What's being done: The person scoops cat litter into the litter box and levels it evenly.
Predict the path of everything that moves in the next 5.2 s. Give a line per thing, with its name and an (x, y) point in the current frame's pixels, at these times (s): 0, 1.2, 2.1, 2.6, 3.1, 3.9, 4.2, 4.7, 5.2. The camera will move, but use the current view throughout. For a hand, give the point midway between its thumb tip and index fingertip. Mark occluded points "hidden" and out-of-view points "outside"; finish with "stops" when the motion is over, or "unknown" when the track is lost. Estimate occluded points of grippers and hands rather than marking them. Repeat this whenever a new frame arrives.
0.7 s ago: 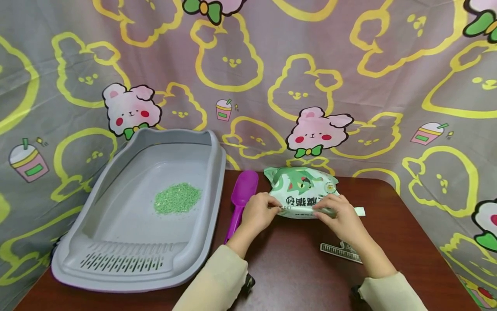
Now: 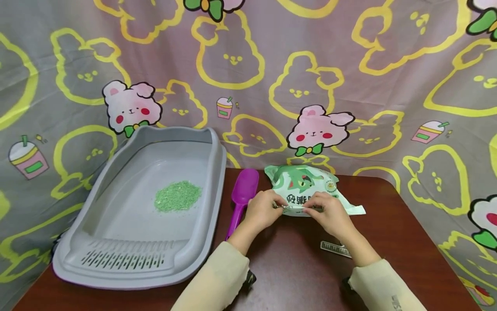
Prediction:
long gray bag sealing clip: (342, 250) (342, 250) (342, 250) (342, 250) (347, 251) (348, 248) (354, 242) (370, 225) (372, 222)
right hand: (303, 211) (337, 212) (346, 210) (351, 236) (348, 246) (347, 244) (355, 240) (374, 231) (376, 225)

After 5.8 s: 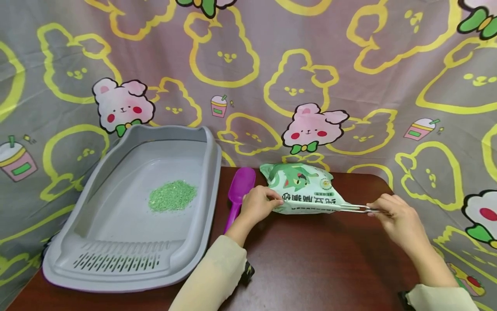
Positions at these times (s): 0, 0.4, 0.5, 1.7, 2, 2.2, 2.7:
long gray bag sealing clip: (365, 209) (358, 206) (358, 206) (341, 202) (335, 203) (329, 203) hidden
right hand: (367, 210) (360, 208) (359, 208) (342, 204) (335, 204) (330, 204) unknown

